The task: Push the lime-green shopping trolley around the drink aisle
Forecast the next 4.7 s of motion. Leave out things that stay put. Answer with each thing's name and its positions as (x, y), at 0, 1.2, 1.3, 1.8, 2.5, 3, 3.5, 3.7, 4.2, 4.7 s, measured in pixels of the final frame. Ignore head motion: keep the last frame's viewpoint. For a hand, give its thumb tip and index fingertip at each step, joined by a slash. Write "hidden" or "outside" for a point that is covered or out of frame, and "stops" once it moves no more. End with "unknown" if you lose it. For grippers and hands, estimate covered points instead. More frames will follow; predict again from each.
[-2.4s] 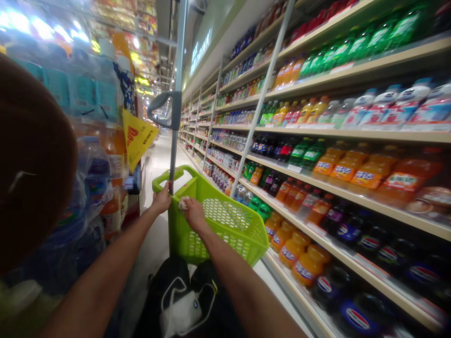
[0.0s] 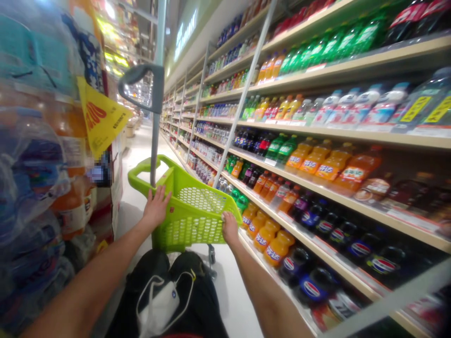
crumpled white wipe: (223, 217) (191, 209) (187, 207) (176, 201) (173, 198) (179, 199) (175, 194) (173, 199) hidden hidden
left hand: (164, 207)/(170, 192) (157, 206)/(164, 191) (158, 207)/(165, 192) (148, 201)/(151, 184) (151, 202)/(156, 187) (155, 195)/(160, 183) (173, 189)/(170, 190) (176, 188)/(175, 192) (166, 197)/(174, 190) (173, 205)/(179, 196)
right hand: (226, 220)/(222, 211) (192, 210)/(189, 201) (188, 209)/(185, 200) (177, 204)/(174, 195) (174, 201)/(171, 192) (181, 199)/(177, 192) (182, 198)/(181, 187) (168, 206)/(174, 189) (178, 195)/(173, 187) (192, 205)/(187, 198)

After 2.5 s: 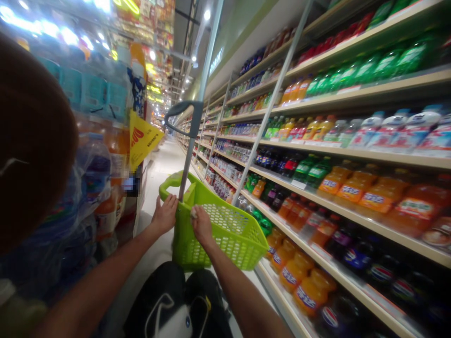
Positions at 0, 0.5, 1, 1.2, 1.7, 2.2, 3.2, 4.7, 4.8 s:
left hand: (173, 214)/(179, 200) (177, 208)/(183, 197) (195, 204)/(191, 205) (198, 204)/(197, 207) (187, 211)/(195, 204) (194, 220)/(199, 212) (200, 228)/(203, 218) (195, 228)/(200, 213) (195, 230)/(201, 214)
right hand: (194, 216)/(192, 206) (202, 215)/(199, 207) (203, 214)/(202, 203) (189, 221)/(196, 204) (199, 210)/(195, 202) (211, 222)/(207, 214) (235, 234)/(231, 225) (264, 252)/(259, 242) (256, 249)/(251, 238)

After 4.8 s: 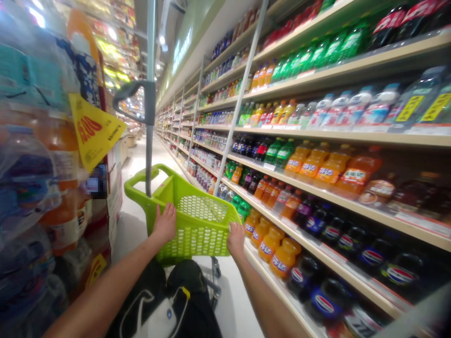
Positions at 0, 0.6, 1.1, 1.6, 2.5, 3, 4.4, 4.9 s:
lime-green shopping trolley: (187, 215) (190, 217) (193, 221) (190, 224) (189, 225) (190, 220) (193, 219) (193, 217)
crumpled white wipe: hidden (212, 221) (197, 212) (153, 147) (153, 156) hidden hidden hidden
left hand: (172, 226)/(177, 209) (169, 220)/(170, 206) (151, 209)/(152, 192) (144, 211)/(148, 193) (142, 214)/(149, 194) (140, 213)/(148, 193) (141, 214)/(148, 194) (147, 221)/(154, 202)
right hand: (233, 233)/(229, 223) (212, 225)/(209, 217) (195, 214)/(193, 206) (159, 162)/(150, 150) (155, 167)/(148, 161) (157, 194)/(149, 190) (159, 240)/(153, 235) (165, 223)/(158, 218)

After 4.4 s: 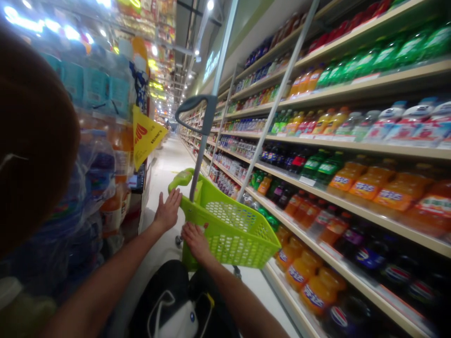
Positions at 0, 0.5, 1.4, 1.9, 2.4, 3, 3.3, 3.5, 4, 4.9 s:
lime-green shopping trolley: (224, 225) (223, 223) (224, 222) (223, 221) (221, 220) (218, 217) stops
crumpled white wipe: hidden hidden hidden hidden hidden (229, 223) (232, 235) hidden hidden hidden
left hand: (174, 212)/(182, 194) (179, 219)/(186, 202) (194, 215)/(203, 204) (198, 224)/(207, 211) (204, 227)/(213, 214) (217, 231)/(225, 220) (218, 233)/(226, 221) (227, 235)/(234, 225) (232, 240)/(239, 228) (248, 248)/(256, 238)
right hand: (186, 239)/(181, 234) (193, 224)/(187, 218) (203, 238)/(197, 233) (212, 235)/(205, 227) (221, 228)/(215, 218) (232, 233)/(227, 224) (232, 248)/(226, 240) (238, 247)/(231, 238) (245, 258)/(238, 249) (264, 250)/(258, 238)

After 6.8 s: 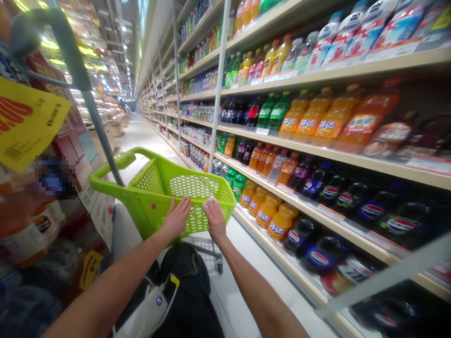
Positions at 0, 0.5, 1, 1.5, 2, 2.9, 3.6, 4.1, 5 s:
crumpled white wipe: (210, 201) (197, 198) (181, 209) (172, 217) (156, 211) (122, 197) hidden hidden hidden
left hand: (182, 218)/(192, 204) (164, 216)/(173, 199) (158, 218)/(167, 201) (150, 227)/(160, 211) (137, 229)/(145, 211) (114, 229)/(117, 207) (107, 201)/(109, 180) (114, 201)/(112, 182) (124, 206)/(126, 185)
right hand: (212, 215)/(204, 205) (200, 213)/(190, 205) (185, 221)/(175, 214) (178, 224)/(167, 219) (166, 226)/(156, 222) (130, 211)/(117, 206) (127, 195)/(114, 190) (166, 201)/(155, 194) (172, 200)/(163, 192)

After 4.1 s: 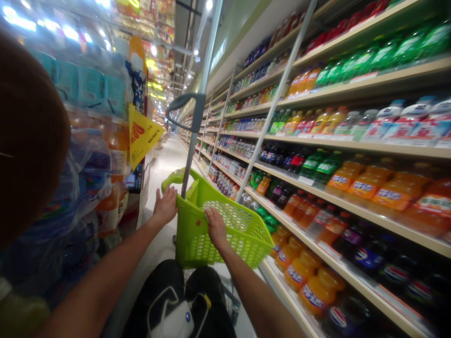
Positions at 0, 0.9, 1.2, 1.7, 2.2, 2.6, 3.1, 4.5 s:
lime-green shopping trolley: (217, 222) (221, 221) (222, 218) (220, 221) (220, 219) (219, 221) (220, 219) (219, 212)
left hand: (177, 205)/(178, 190) (183, 212)/(188, 195) (186, 212)/(190, 196) (181, 208)/(186, 191) (180, 209)/(185, 192) (179, 209)/(186, 192) (179, 209)/(185, 192) (176, 204)/(181, 188)
right hand: (211, 219)/(205, 209) (217, 220)/(210, 210) (203, 212)/(198, 202) (199, 159)/(191, 153) (194, 197)/(188, 195) (195, 182)/(189, 179) (191, 204)/(185, 201) (195, 209)/(187, 202)

